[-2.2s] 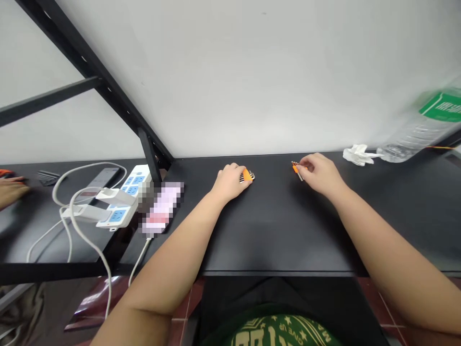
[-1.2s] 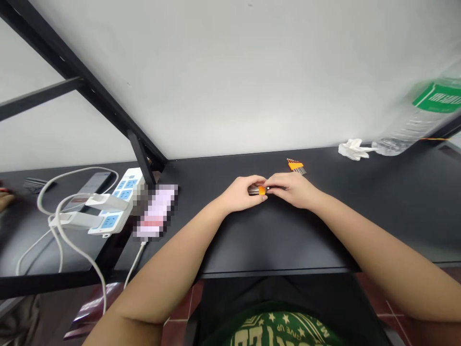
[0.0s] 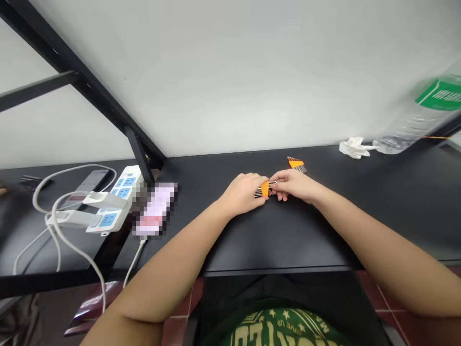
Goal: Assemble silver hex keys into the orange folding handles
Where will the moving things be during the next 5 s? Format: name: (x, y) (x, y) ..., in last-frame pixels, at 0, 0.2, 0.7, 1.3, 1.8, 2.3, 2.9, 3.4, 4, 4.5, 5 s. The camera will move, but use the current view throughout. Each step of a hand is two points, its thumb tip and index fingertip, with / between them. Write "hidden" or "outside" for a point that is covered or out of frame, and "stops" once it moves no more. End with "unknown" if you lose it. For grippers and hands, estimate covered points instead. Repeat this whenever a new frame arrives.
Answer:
orange hex key holder: (265, 189) (264, 190) (258, 186) (260, 186) (265, 187) (263, 189) (263, 186) (256, 186) stops
bunch of silver hex keys: (268, 186) (272, 186) (278, 183) stops
bunch of thin silver hex keys: hidden hidden (253, 191) (255, 192) (261, 192) (267, 192) (273, 189) (275, 190) (279, 191) (280, 197) (280, 197)
right hand: (268, 187)/(269, 188) (269, 190)/(272, 188) (285, 184)/(286, 187) (286, 187)/(283, 187) (267, 194)/(271, 196) (273, 199)/(276, 196) (270, 194)/(278, 199) (275, 190)/(283, 199) (280, 183)/(291, 195) (278, 184)/(296, 194) (287, 191)/(293, 192)

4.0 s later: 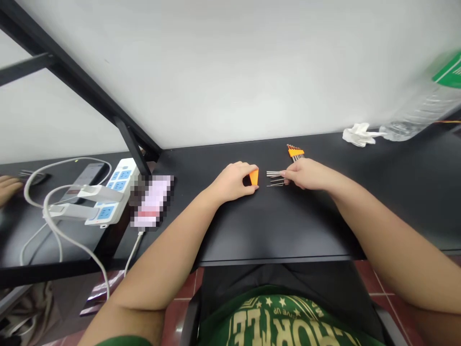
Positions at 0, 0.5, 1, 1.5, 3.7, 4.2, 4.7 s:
orange hex key holder: (254, 178) (254, 177) (255, 178) (254, 177) hidden hidden (205, 135)
right hand: (278, 174)/(289, 186) (276, 175)/(294, 185) (284, 182)/(290, 183) (287, 187)/(288, 188) (282, 173)/(277, 171) (285, 189)/(284, 189) (285, 188)/(284, 192)

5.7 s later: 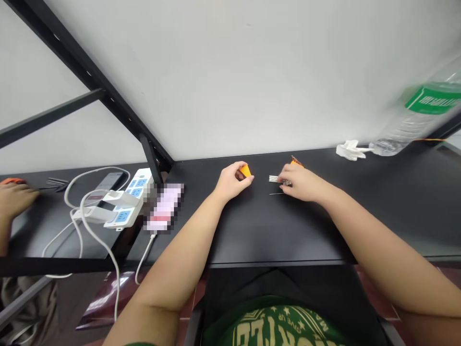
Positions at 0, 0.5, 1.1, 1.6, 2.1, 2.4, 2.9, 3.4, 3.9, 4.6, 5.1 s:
orange hex key holder: (246, 171) (247, 172) (249, 173) (249, 176) (251, 177) (253, 178) (256, 178) (258, 182) (262, 185) (260, 181) (255, 178)
bunch of thin silver hex keys: (277, 193) (273, 186) (275, 183) (270, 185) hidden hidden hidden hidden hidden hidden hidden
large silver hex key: hidden hidden hidden hidden (280, 180) (272, 170) (269, 173) (270, 174) (267, 180) hidden hidden
silver hex key: hidden hidden hidden hidden hidden hidden hidden hidden hidden (280, 182) (269, 172)
left hand: (252, 178)/(249, 168) (254, 180)/(251, 169) (255, 180)/(252, 170) (254, 185)/(253, 172) (255, 187)/(256, 173) (256, 187)/(257, 174) (261, 188)/(262, 175) (264, 191)/(265, 179) (267, 195)/(269, 182) (262, 190)/(268, 170) (259, 186)/(262, 169)
right hand: (283, 187)/(279, 185) (284, 188)/(282, 192) (281, 184)/(277, 179) (279, 181)/(272, 178) (291, 184)/(289, 183) (283, 172)/(278, 173) (284, 172)/(275, 175) (286, 173)/(275, 175) (278, 183)/(264, 181) (289, 187)/(291, 187) (284, 172)/(277, 175)

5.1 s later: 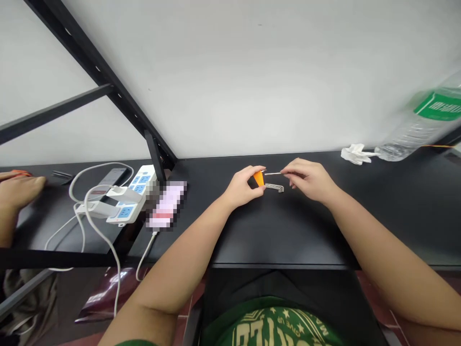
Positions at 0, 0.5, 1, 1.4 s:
orange hex key holder: (259, 179) (261, 180) (262, 182) (266, 188)
left hand: (263, 187)/(267, 170) (265, 189)/(268, 171) (266, 191)/(269, 173) (269, 197)/(273, 175)

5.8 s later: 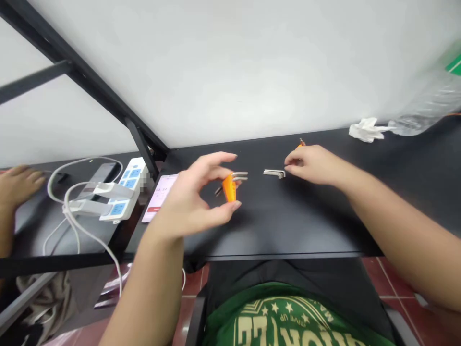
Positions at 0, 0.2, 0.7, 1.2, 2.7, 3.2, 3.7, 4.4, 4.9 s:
orange hex key holder: (229, 188) (250, 165) (252, 170) (256, 172) (258, 177) (256, 172) (255, 171) (258, 175) (258, 174)
large silver hex key: (240, 174) (257, 156) hidden hidden hidden hidden hidden hidden hidden
silver hex key: (240, 179) (257, 160) hidden hidden hidden hidden hidden hidden hidden
small silver hex key: hidden hidden hidden hidden hidden (282, 169) (286, 173) (267, 173) hidden
left hand: (236, 203)/(231, 158) (253, 178)/(258, 155) (257, 180)/(257, 160) (261, 183)/(263, 163) (263, 184)/(269, 172) (261, 184)/(261, 153) (259, 182)/(261, 154) (262, 185)/(266, 156) (261, 184)/(254, 173)
right hand: (289, 169)/(290, 172) (285, 172)/(285, 174) (279, 166)/(277, 170) (280, 165)/(270, 172) (284, 172)/(282, 175) (292, 174)/(293, 175) (298, 177)/(298, 178) (277, 173)/(272, 178) (281, 173)/(281, 174)

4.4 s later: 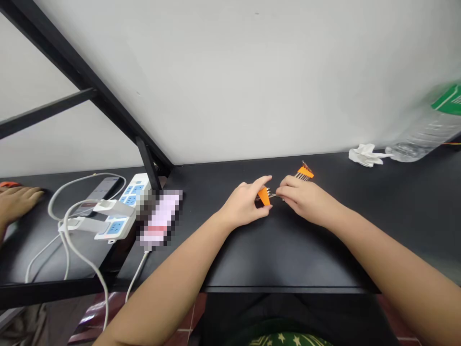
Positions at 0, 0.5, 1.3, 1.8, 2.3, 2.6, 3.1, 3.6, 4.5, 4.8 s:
thin silver hex key: hidden hidden (286, 198) (289, 199) (287, 194) (276, 196) stops
left hand: (268, 207)/(272, 178) (268, 206)/(261, 194) (268, 208)/(265, 199) (267, 206)/(270, 179) (267, 203)/(265, 172) (267, 202)/(263, 171) (268, 202)/(265, 172) stops
right hand: (284, 196)/(278, 201) (287, 194)/(287, 196) (297, 205)/(298, 204) (301, 206)/(298, 205) (299, 201)/(297, 202) (291, 202)/(289, 204) (285, 198)/(285, 204) (285, 193)/(279, 199) (282, 196)/(279, 200) (285, 194)/(284, 195)

